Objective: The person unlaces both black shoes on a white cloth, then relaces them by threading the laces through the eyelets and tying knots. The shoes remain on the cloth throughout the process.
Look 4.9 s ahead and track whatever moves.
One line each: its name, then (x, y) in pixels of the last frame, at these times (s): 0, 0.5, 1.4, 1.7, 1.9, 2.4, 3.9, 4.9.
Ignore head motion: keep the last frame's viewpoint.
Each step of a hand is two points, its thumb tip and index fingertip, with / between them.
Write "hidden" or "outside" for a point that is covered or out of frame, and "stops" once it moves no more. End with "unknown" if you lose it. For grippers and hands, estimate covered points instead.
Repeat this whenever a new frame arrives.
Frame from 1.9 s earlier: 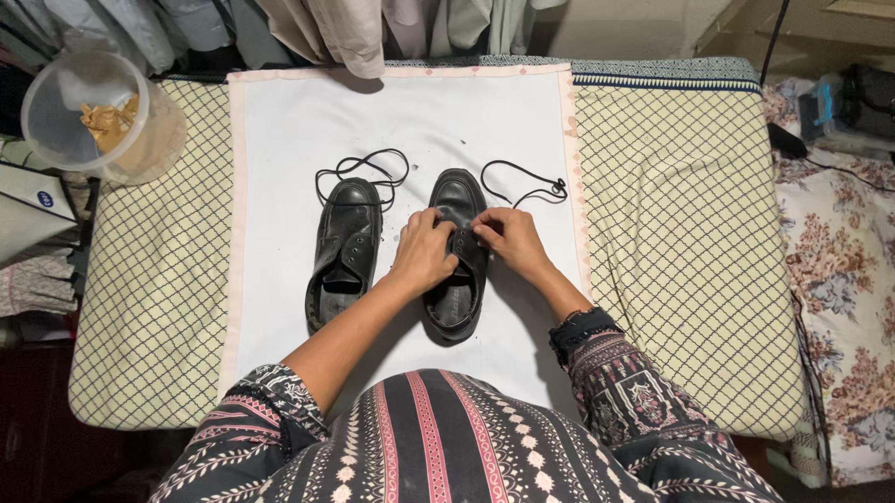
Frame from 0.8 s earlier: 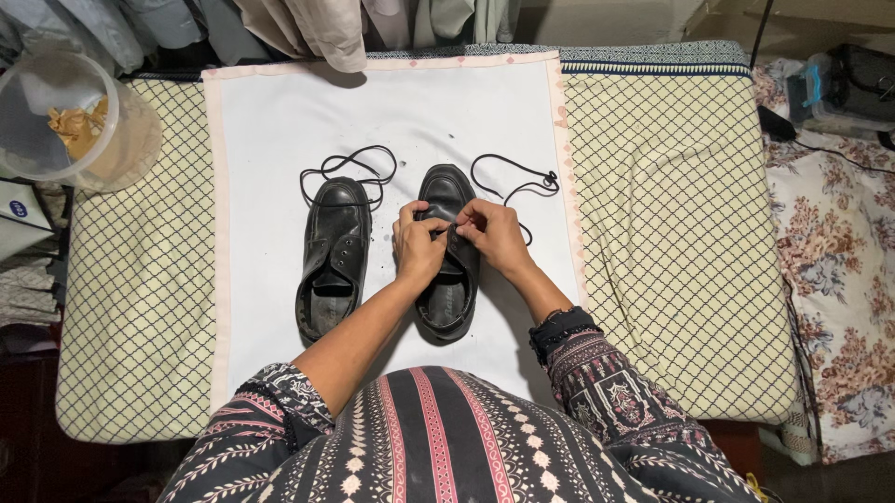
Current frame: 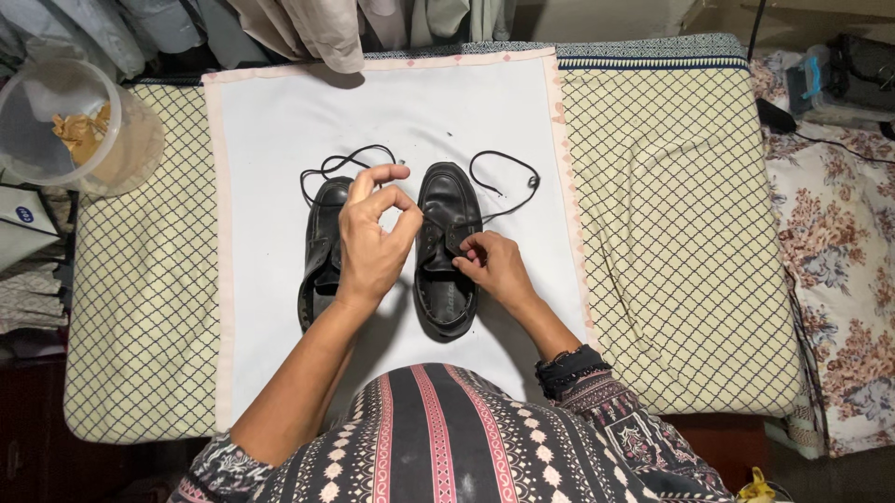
black shoelace: (503, 207) (502, 208) (498, 208) (499, 208) (498, 207) (499, 208) (491, 211) (472, 216)
left hand: (411, 215)/(409, 218) (426, 226)/(424, 224) (413, 256)/(408, 239) (411, 256)/(410, 241) (412, 256)/(409, 241) (414, 258)/(412, 240) (414, 247)/(402, 242) (387, 264)/(369, 254)
right hand: (457, 262)/(466, 247) (437, 243)/(432, 222) (431, 252)/(439, 251) (423, 250)/(431, 248) (422, 249)/(429, 247) (417, 249)/(425, 247) (486, 216)/(486, 226) (481, 207)/(495, 223)

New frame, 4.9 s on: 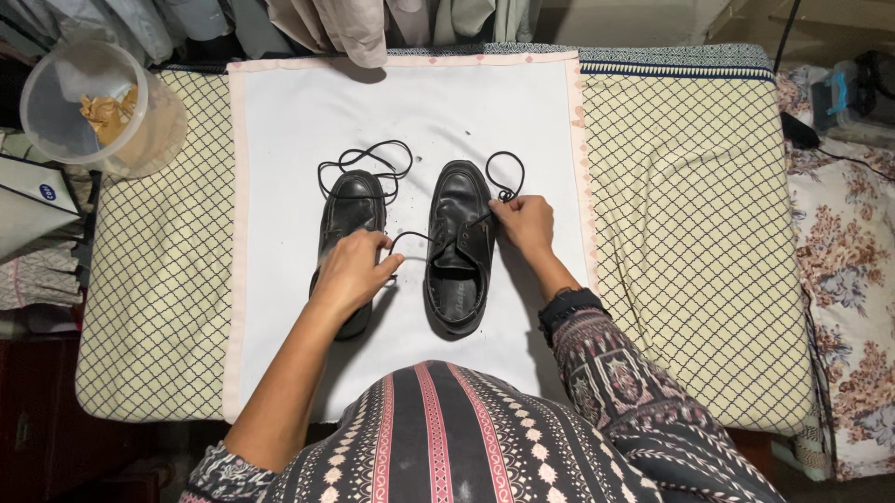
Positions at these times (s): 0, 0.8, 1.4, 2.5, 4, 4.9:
black shoelace: (487, 212) (485, 187) (469, 198) (439, 188) (426, 218) (433, 223)
left hand: (401, 255)/(384, 245) (447, 187)/(447, 180) (454, 203)/(442, 207) (360, 95)/(374, 108) (418, 198)/(417, 193) (425, 221)/(421, 217)
right hand: (496, 204)/(509, 221) (511, 173)/(511, 178) (470, 202)/(469, 206) (495, 219)/(496, 213) (444, 198)/(443, 198) (452, 227)/(456, 219)

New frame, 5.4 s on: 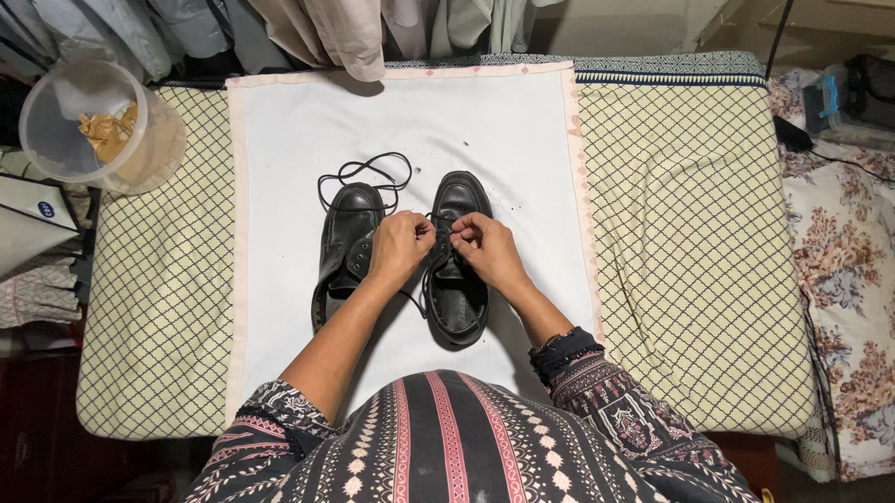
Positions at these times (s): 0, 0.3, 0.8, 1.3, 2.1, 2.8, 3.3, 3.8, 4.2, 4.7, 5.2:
black shoelace: (436, 235) (439, 238) (437, 238) (441, 228) (450, 241) (459, 230) (465, 228) (465, 227) (471, 230) (484, 239) (464, 230)
left hand: (430, 235)/(427, 231) (449, 240)/(434, 236) (439, 238)/(441, 237) (412, 225)/(416, 216) (459, 252)/(459, 245) (462, 243)/(456, 242) (468, 239)/(462, 238) (469, 241)/(464, 235) (463, 247)/(459, 215) (438, 223)/(425, 200) (435, 210)/(429, 209)
right hand: (452, 240)/(456, 231) (466, 237)/(457, 221) (449, 240)/(452, 233) (471, 235)/(476, 236) (469, 254)/(473, 252) (491, 253)/(486, 248) (492, 251)/(487, 247) (495, 237)/(484, 235) (491, 229)/(488, 232) (556, 188)/(549, 191) (502, 228)/(501, 224)

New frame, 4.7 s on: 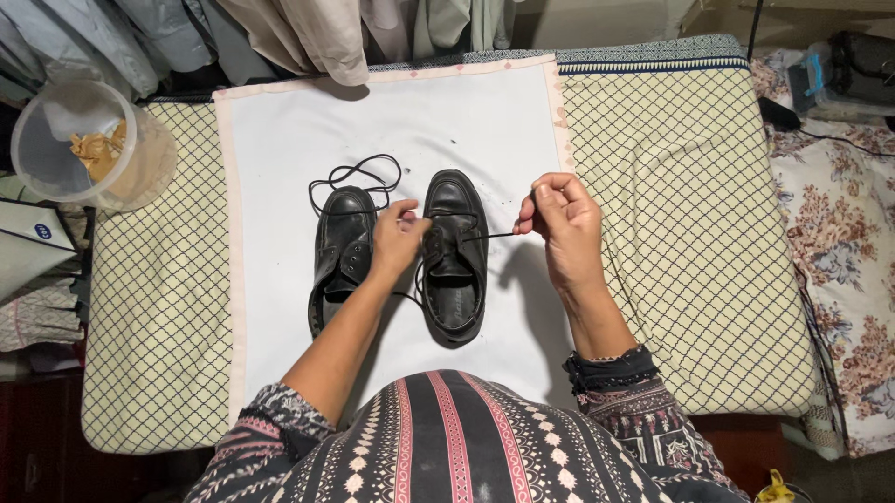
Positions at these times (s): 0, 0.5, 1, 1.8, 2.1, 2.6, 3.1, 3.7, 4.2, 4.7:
black shoelace: (473, 238) (455, 230) (455, 238) (434, 238) (433, 238) (436, 243) stops
left hand: (430, 224)/(416, 202) (426, 212)/(421, 211) (446, 259)/(431, 234) (436, 234)/(431, 217) (433, 233)/(429, 226) (425, 236)/(426, 235) (429, 238)/(430, 237) (434, 244)/(432, 240) (425, 244)/(425, 246) (425, 244)/(423, 240)
right hand: (540, 183)/(534, 187) (491, 226)/(491, 221) (482, 227)/(477, 218) (436, 230)/(442, 215) (438, 228)/(438, 218) (460, 238)/(461, 228) (453, 249)/(450, 239) (450, 252)/(447, 235) (454, 246)/(446, 232) (452, 242)/(448, 235)

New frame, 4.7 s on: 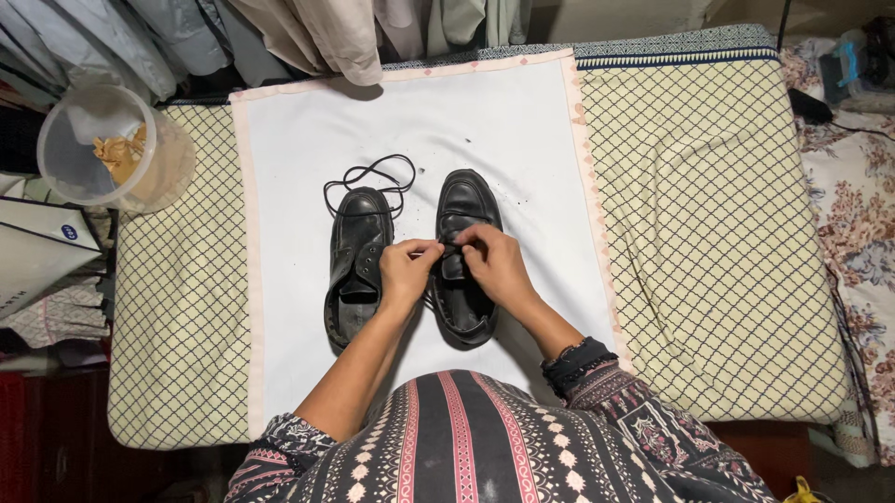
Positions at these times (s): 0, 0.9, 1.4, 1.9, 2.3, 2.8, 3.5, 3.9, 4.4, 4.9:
black shoelace: (453, 246) (465, 250) (462, 246) (465, 249) (471, 249) (479, 244) (482, 243) (483, 242) (489, 250) (464, 254)
left hand: (439, 247)/(437, 243) (442, 249)/(441, 241) (455, 237)/(466, 233) (460, 247)/(456, 244) (467, 256)/(462, 256) (486, 242)/(480, 244) (486, 248)/(477, 236) (484, 255)/(476, 229) (459, 264)/(449, 231) (462, 237)/(456, 241)
right hand: (466, 246)/(462, 238) (489, 256)/(497, 257) (474, 242)/(475, 237) (473, 256)/(474, 245) (492, 260)/(495, 251) (498, 253)/(494, 252) (498, 251)/(491, 245) (498, 244)/(492, 249) (555, 205)/(543, 217) (473, 271)/(477, 271)

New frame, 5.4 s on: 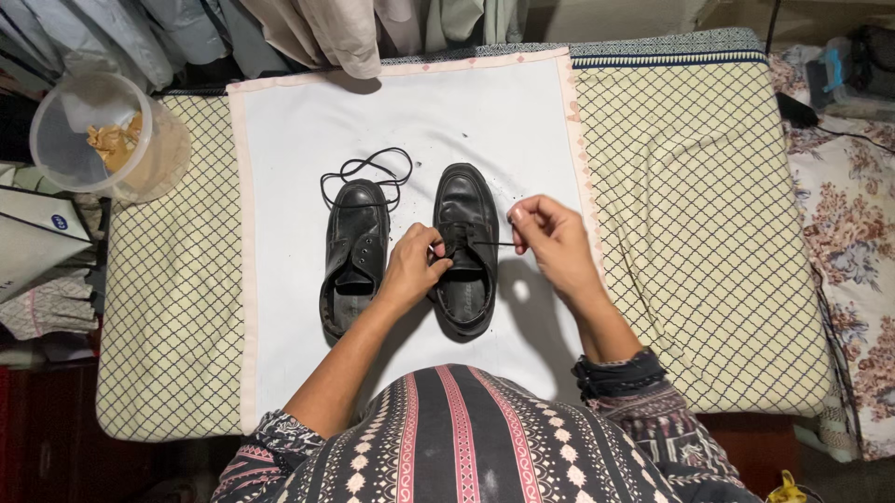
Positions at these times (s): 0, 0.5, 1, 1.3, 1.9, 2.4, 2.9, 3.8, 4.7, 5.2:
black shoelace: (477, 243) (483, 238) (464, 245) (457, 245) (470, 244) (471, 242) (469, 222) (466, 227) (463, 228) (470, 223)
left hand: (449, 264)/(439, 248) (446, 268)/(441, 240) (441, 238)/(437, 242) (415, 229)/(422, 232) (472, 262)/(457, 232) (453, 248)/(445, 245) (450, 208)/(439, 210) (463, 243)/(459, 219) (460, 228)/(459, 228) (440, 221)/(438, 224)
right hand: (515, 212)/(508, 218) (548, 204)/(543, 204) (481, 248)/(485, 242) (487, 242)/(491, 242) (488, 240)/(492, 238) (504, 235)/(506, 232) (457, 256)/(453, 245) (469, 228)/(467, 233) (472, 227)/(477, 224) (504, 206)/(508, 226)

